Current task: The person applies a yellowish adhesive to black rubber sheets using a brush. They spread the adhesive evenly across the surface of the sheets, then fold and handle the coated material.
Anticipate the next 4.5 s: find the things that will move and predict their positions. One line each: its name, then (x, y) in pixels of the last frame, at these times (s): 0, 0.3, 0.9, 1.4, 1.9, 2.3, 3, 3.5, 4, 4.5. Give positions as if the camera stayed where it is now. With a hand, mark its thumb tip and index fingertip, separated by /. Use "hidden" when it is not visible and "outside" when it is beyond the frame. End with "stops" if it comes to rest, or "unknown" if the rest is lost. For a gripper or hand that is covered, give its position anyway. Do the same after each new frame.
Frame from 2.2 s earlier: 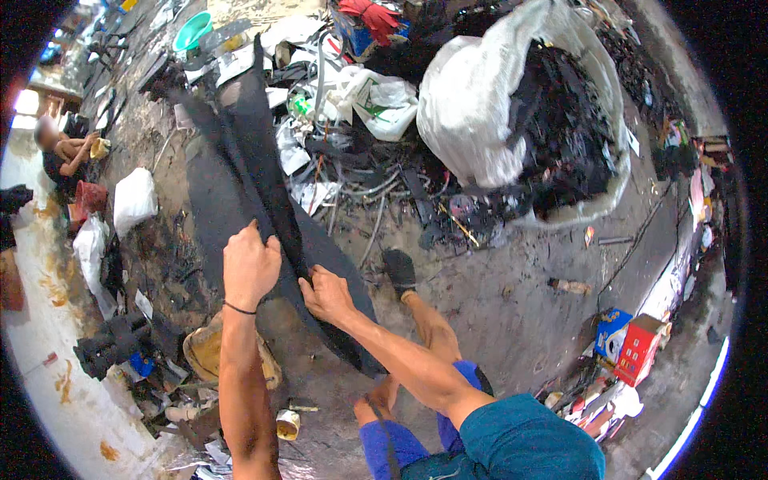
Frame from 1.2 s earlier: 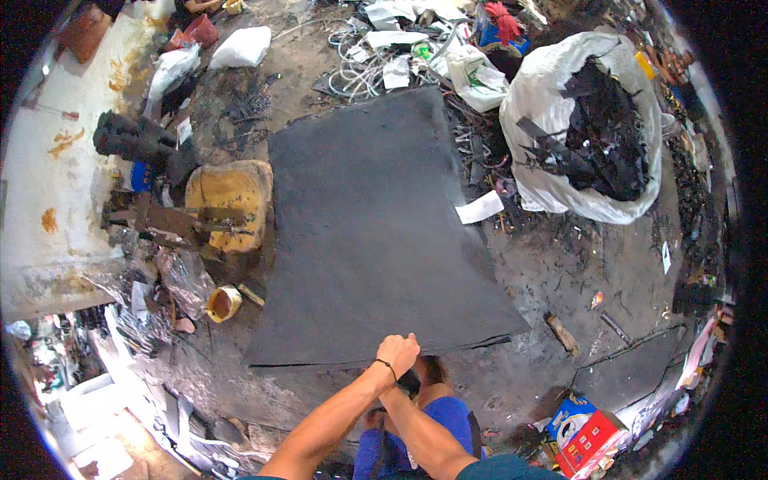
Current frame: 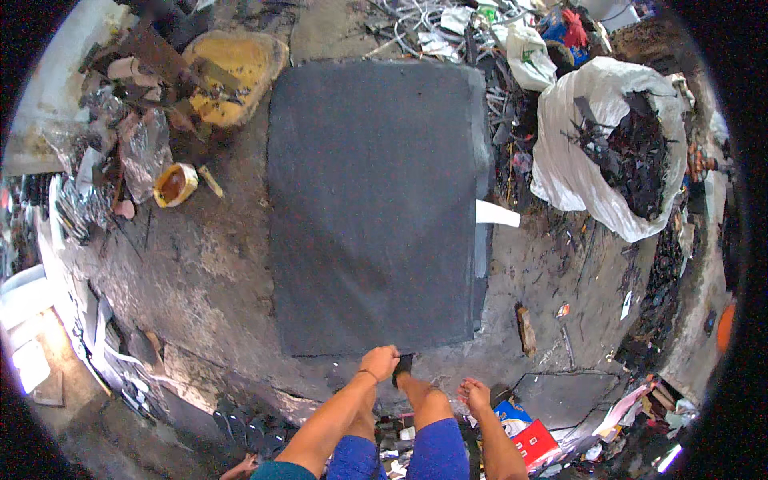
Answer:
large black rubber sheet: (374, 206) (383, 170) stops
yellow-stained plastic glue tub: (175, 185) (175, 185) (175, 185) (175, 185) (175, 185) (175, 185) (178, 177) (179, 187) (178, 187) (195, 155)
flat glue spreader brush: (211, 181) (211, 181) (211, 181) (211, 181) (211, 181) (211, 181) (211, 181) (211, 181) (211, 179) (349, 177)
left hand: (396, 362)/(391, 350) (306, 312)/(298, 301) (247, 187)/(247, 184) (279, 166)/(266, 163) (291, 145)/(287, 149) (299, 143)/(288, 143) (199, 178)/(194, 187) (182, 231)/(191, 233) (189, 204)/(188, 201) (175, 177)/(183, 162)
right hand: (465, 380)/(464, 376) (447, 334)/(448, 330) (289, 209)/(310, 199) (384, 242)/(402, 231) (387, 337)/(405, 349) (403, 172)/(427, 172) (392, 168)/(395, 157) (293, 175)/(296, 173) (217, 183)/(229, 170) (351, 179)/(362, 176)

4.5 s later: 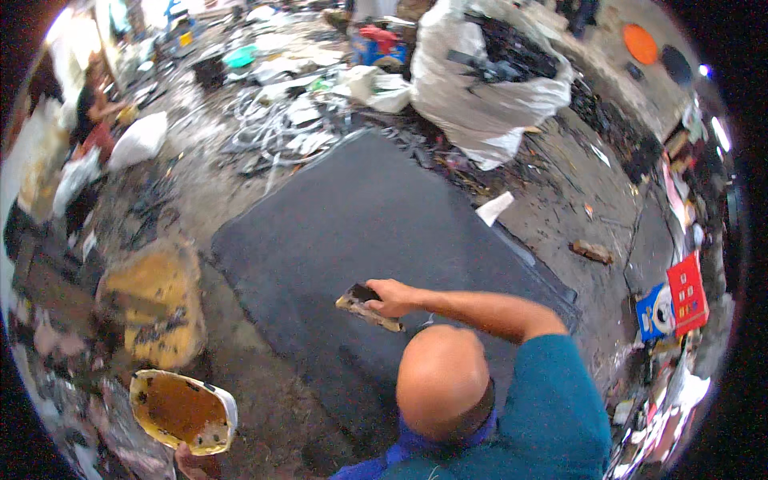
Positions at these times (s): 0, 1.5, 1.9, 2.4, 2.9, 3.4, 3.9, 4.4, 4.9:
yellow-stained plastic glue tub: (184, 412) (371, 143) (356, 139) (201, 189) (215, 467) (215, 466) hidden hidden hidden
flat glue spreader brush: (366, 306) (443, 127) (425, 152) (432, 235) (405, 209) (416, 237) (542, 220) (489, 259) (416, 187)
left hand: (181, 448)/(177, 426) (361, 152)/(349, 150) (349, 141)/(339, 145) (165, 216)/(179, 210) outside/(222, 478) (237, 465)/(231, 464) (260, 258)/(260, 258) (257, 244)/(246, 237) (261, 247)/(251, 239)
right hand: (365, 310)/(370, 299) (437, 151)/(437, 137) (421, 179)/(415, 158) (442, 254)/(426, 244) (420, 213)/(413, 201) (439, 240)/(422, 240) (545, 231)/(547, 230) (495, 263)/(502, 265) (423, 192)/(429, 197)

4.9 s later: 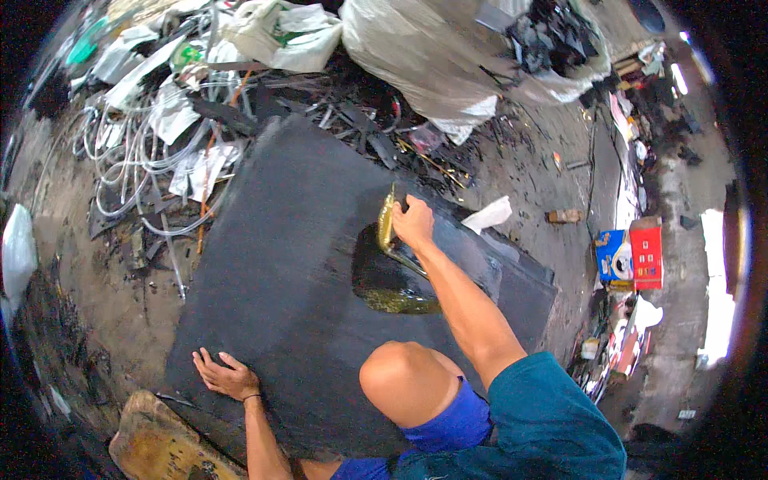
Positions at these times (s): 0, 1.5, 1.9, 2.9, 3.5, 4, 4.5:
flat glue spreader brush: (392, 214) (482, 282) (533, 277) (324, 154) (374, 233) (449, 275) (277, 205)
left hand: (219, 354)/(201, 349) (217, 352)/(199, 347) (207, 352)/(187, 347) (225, 354)/(206, 349) (229, 353)/(209, 350) (215, 353)/(220, 353) (289, 416)/(296, 419)
right hand: (395, 203)/(402, 204) (497, 286)/(477, 287) (536, 279)/(538, 273) (322, 141)/(332, 137) (403, 221)/(377, 226) (447, 274)/(453, 272) (268, 198)/(276, 188)

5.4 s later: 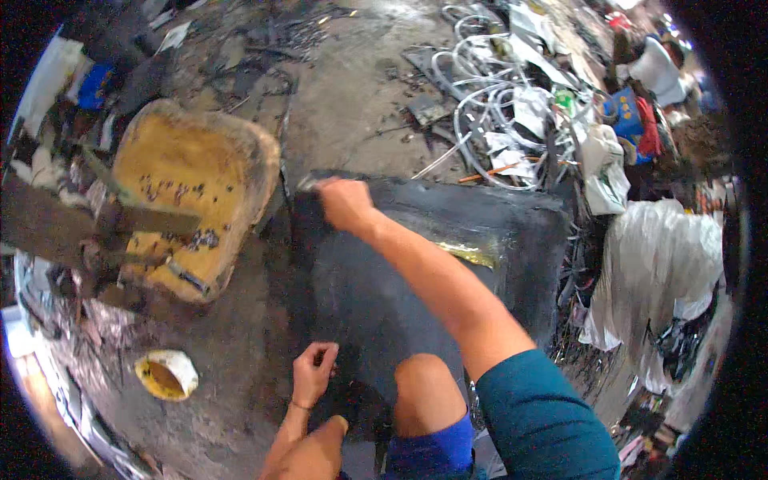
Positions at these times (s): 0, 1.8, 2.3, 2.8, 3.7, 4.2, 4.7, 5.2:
flat glue spreader brush: (314, 186) (371, 194) (310, 201) (507, 271) (455, 264) (286, 306) (442, 300) (486, 385)
left hand: (331, 346)/(331, 348) (298, 308)/(288, 298) (303, 304)/(293, 294) (294, 305)/(282, 292) (296, 343)/(282, 331) (306, 356)/(296, 348) (296, 369)/(286, 362) (283, 364)/(274, 359)
right hand: (341, 202)/(339, 193) (371, 188)/(378, 188) (332, 214)/(310, 212) (521, 277)/(505, 269) (460, 263)/(464, 254) (309, 300)/(305, 297) (459, 298)/(437, 296) (488, 408)/(486, 396)

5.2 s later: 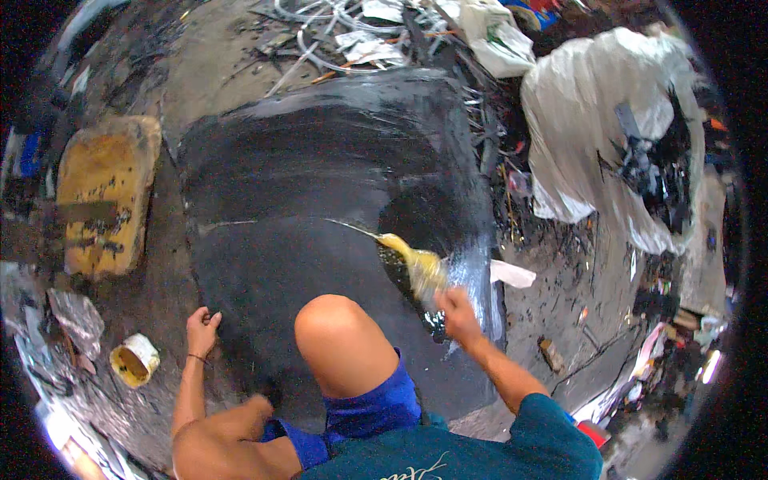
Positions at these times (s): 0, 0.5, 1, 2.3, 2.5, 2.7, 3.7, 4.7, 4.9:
flat glue spreader brush: (432, 288) (387, 237) (192, 243) (454, 396) (461, 403) (479, 413) (469, 350) (479, 387) (478, 384)
left hand: (217, 317)/(210, 315) (230, 325)/(224, 326) (246, 337)/(243, 332) (183, 316)/(175, 313) (191, 293)/(184, 287) (215, 280)/(210, 272) (297, 359)/(294, 355) (289, 346)/(285, 343) (291, 345)/(286, 341)
right hand: (446, 314)/(436, 301) (392, 239)/(397, 231) (216, 251)/(208, 248) (454, 408)/(450, 397) (463, 417)/(466, 404) (473, 424)/(483, 416) (471, 349)/(472, 352) (477, 401)/(482, 392) (476, 395)/(481, 385)

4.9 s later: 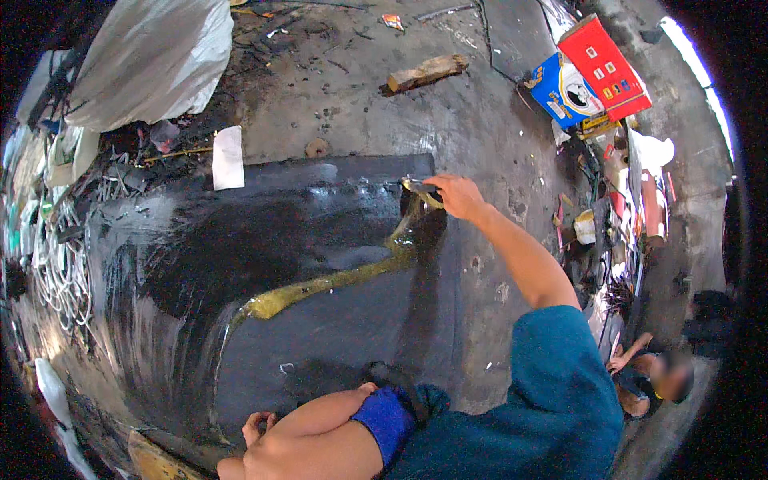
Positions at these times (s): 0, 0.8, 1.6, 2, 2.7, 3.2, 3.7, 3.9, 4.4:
large black rubber sheet: (264, 300) (264, 300) (264, 300) (264, 300) (264, 300) (264, 300) (257, 281) (252, 272) (243, 280)
flat glue spreader brush: (422, 191) (235, 295) (210, 339) (246, 442) (314, 286) (429, 305) (420, 223) (397, 223) (218, 365)
left hand: (270, 410)/(268, 412) (275, 409)/(273, 407) (283, 470)/(277, 466) (334, 438)/(323, 442) (349, 439)/(342, 444) (343, 447)/(345, 456) (311, 430)/(307, 427) (298, 431)/(294, 428) (311, 430)/(310, 427)
right hand: (441, 197)/(427, 187) (252, 297)/(247, 294) (210, 342)/(211, 332) (248, 432)/(249, 436) (318, 271)/(311, 290) (448, 289)/(425, 295) (425, 229)/(429, 211) (393, 220)/(399, 208) (218, 365)/(210, 354)

